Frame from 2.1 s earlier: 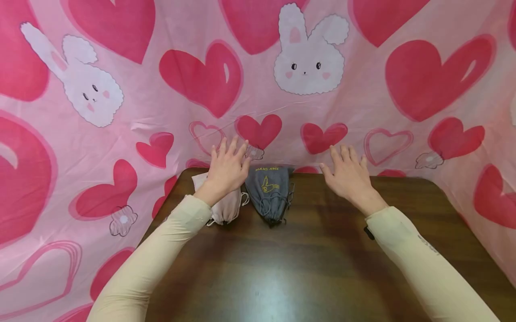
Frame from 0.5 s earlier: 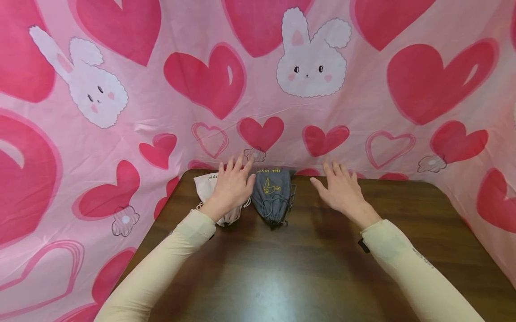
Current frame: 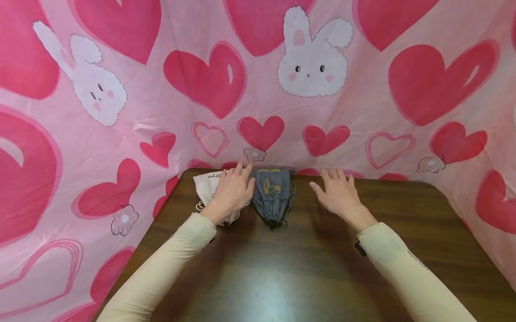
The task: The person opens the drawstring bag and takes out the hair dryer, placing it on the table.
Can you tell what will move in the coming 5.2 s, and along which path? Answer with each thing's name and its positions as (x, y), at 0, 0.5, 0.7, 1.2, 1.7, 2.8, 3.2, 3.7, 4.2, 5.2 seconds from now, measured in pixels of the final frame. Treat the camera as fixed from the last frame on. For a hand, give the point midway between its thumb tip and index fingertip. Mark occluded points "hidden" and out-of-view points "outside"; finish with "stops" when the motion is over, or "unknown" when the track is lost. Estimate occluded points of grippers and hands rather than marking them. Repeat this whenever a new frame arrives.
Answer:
left hand: (253, 172) (253, 177) (252, 180) (254, 194) (255, 201) (264, 212) (266, 213) (266, 215) (266, 214) (272, 220)
right hand: (317, 178) (311, 187) (309, 190) (305, 199) (299, 205) (285, 217) (283, 217) (283, 219) (283, 220) (289, 223)

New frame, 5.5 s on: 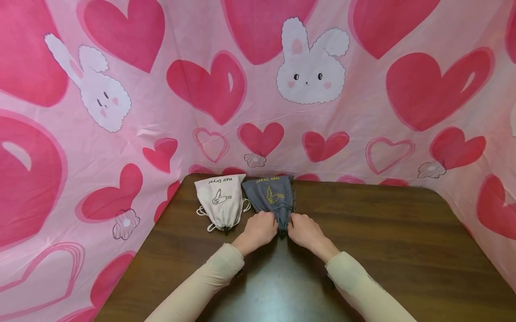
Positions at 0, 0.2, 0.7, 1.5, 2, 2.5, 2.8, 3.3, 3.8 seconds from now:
left hand: (274, 227) (276, 228) (279, 230) (278, 232) (283, 234) (285, 242) (287, 250) (287, 227) (291, 216)
right hand: (292, 229) (293, 229) (296, 233) (296, 235) (301, 235) (303, 238) (302, 239) stops

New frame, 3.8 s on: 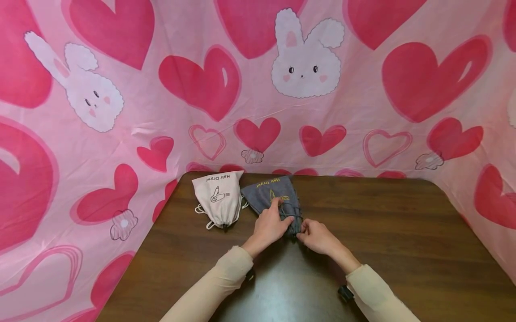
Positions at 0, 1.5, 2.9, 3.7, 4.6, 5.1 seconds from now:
left hand: (289, 211) (241, 240) (285, 236) (294, 238) stops

